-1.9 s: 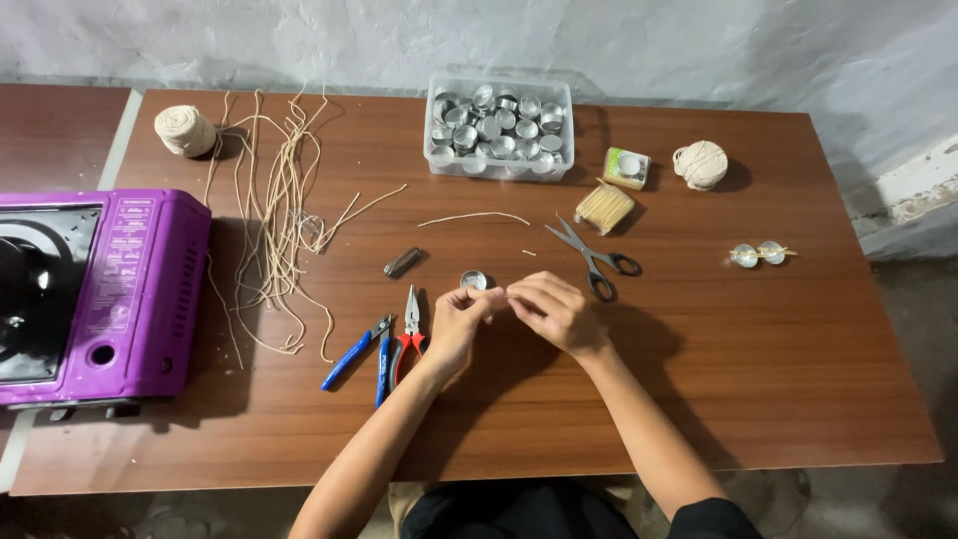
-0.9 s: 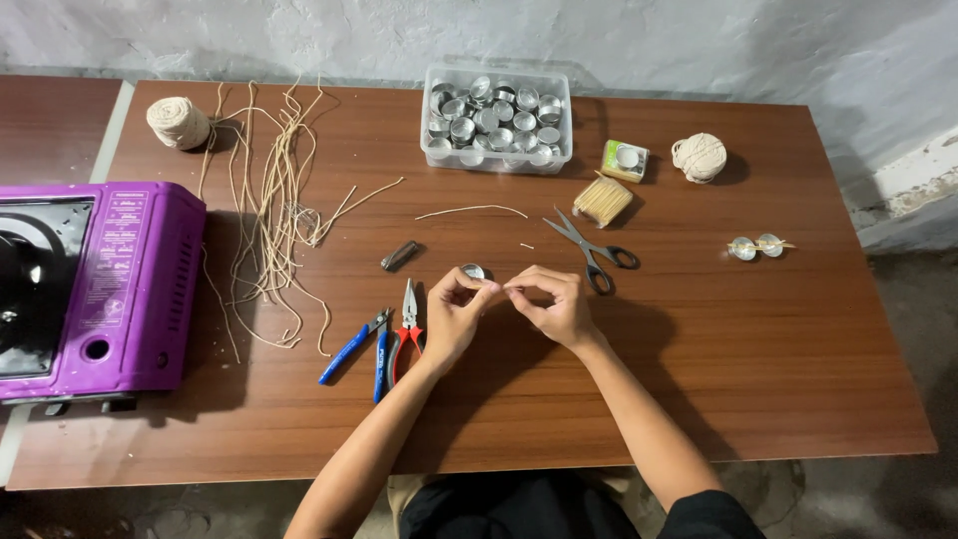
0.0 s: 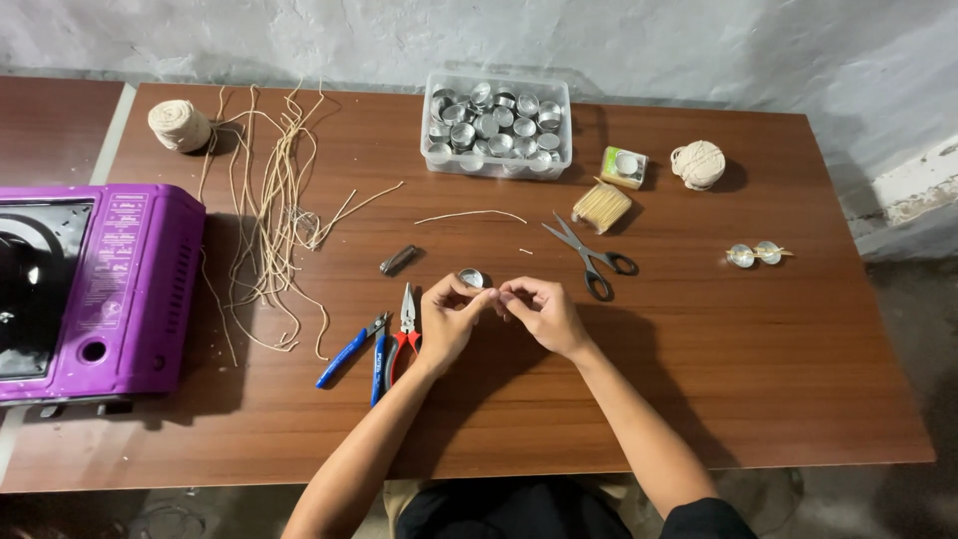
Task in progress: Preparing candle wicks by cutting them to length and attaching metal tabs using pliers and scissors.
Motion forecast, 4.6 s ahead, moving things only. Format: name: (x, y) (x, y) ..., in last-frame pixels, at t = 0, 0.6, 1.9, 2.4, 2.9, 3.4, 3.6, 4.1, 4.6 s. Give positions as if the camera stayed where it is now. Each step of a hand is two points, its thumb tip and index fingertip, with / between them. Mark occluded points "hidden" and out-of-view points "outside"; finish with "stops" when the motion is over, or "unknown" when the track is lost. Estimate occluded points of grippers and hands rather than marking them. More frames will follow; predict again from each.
thin wooden toothpicks: (495, 293) (502, 294) (495, 290) (492, 292) (491, 294) (488, 308) (493, 313) (488, 288) (492, 290)
left hand: (501, 290)/(483, 298) (492, 284)/(478, 301) (495, 291)/(481, 297) (507, 298)/(492, 287) (494, 294)/(490, 288) (501, 304)/(501, 304) (496, 306)/(499, 312) (494, 291)/(495, 293) (496, 294)/(496, 303)
right hand: (503, 297)/(494, 297) (500, 293)/(502, 291) (500, 297)/(497, 292) (503, 295)/(499, 295) (500, 298)/(496, 288) (502, 312)/(497, 314) (503, 314)/(498, 318) (496, 297)/(496, 294) (497, 302)/(491, 299)

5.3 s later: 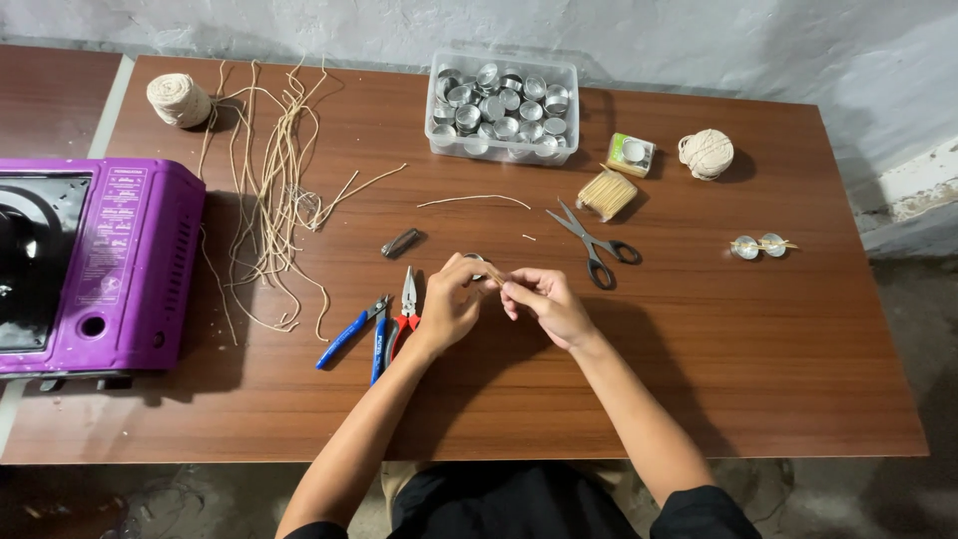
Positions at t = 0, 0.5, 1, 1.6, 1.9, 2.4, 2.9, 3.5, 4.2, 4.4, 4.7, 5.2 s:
left hand: (502, 280)/(499, 283) (503, 290)/(502, 294) (502, 281)/(504, 278) (498, 280)/(496, 285) (501, 279)/(496, 285) (499, 275)/(499, 275) (497, 274)/(491, 282) (498, 279)/(490, 286) (498, 278)/(497, 284) (496, 276)/(495, 282) (498, 273)/(498, 278) (486, 264)/(492, 267)

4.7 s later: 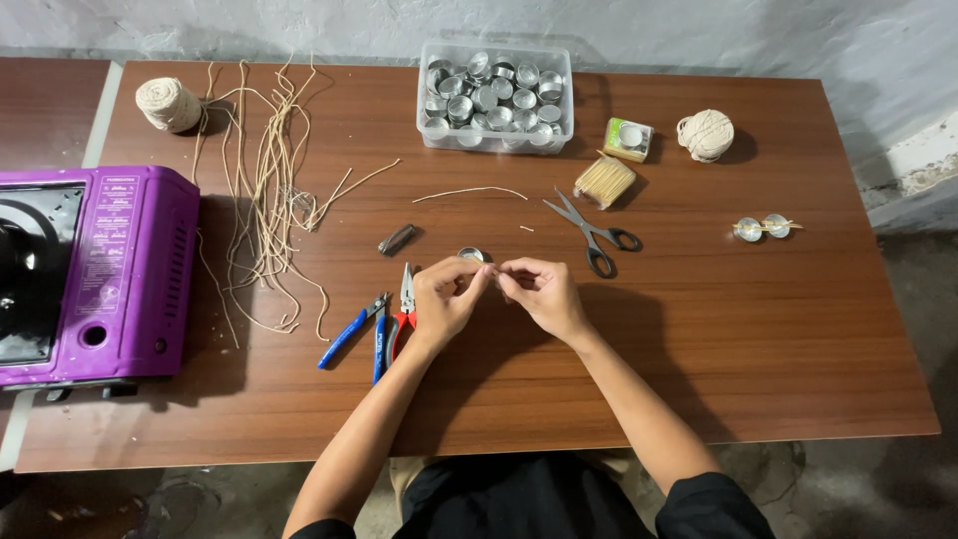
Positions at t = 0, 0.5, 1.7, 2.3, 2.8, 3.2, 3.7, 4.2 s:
thin wooden toothpicks: (493, 268) (479, 259) (493, 266) (492, 263) (495, 263) (498, 265) (497, 254) (460, 287)
left hand: (492, 267)/(492, 271) (479, 258)/(486, 261) (493, 267)/(493, 269) (489, 264)/(488, 263) (489, 265)/(487, 263) (491, 265)/(490, 265) (434, 289)/(431, 272) (449, 286)/(444, 286)
right hand: (498, 279)/(494, 275) (496, 280)/(491, 266) (501, 270)/(496, 269) (502, 270)/(497, 272) (501, 271)/(497, 271) (503, 271)/(497, 272) (508, 260)/(503, 263) (465, 291)/(463, 285)

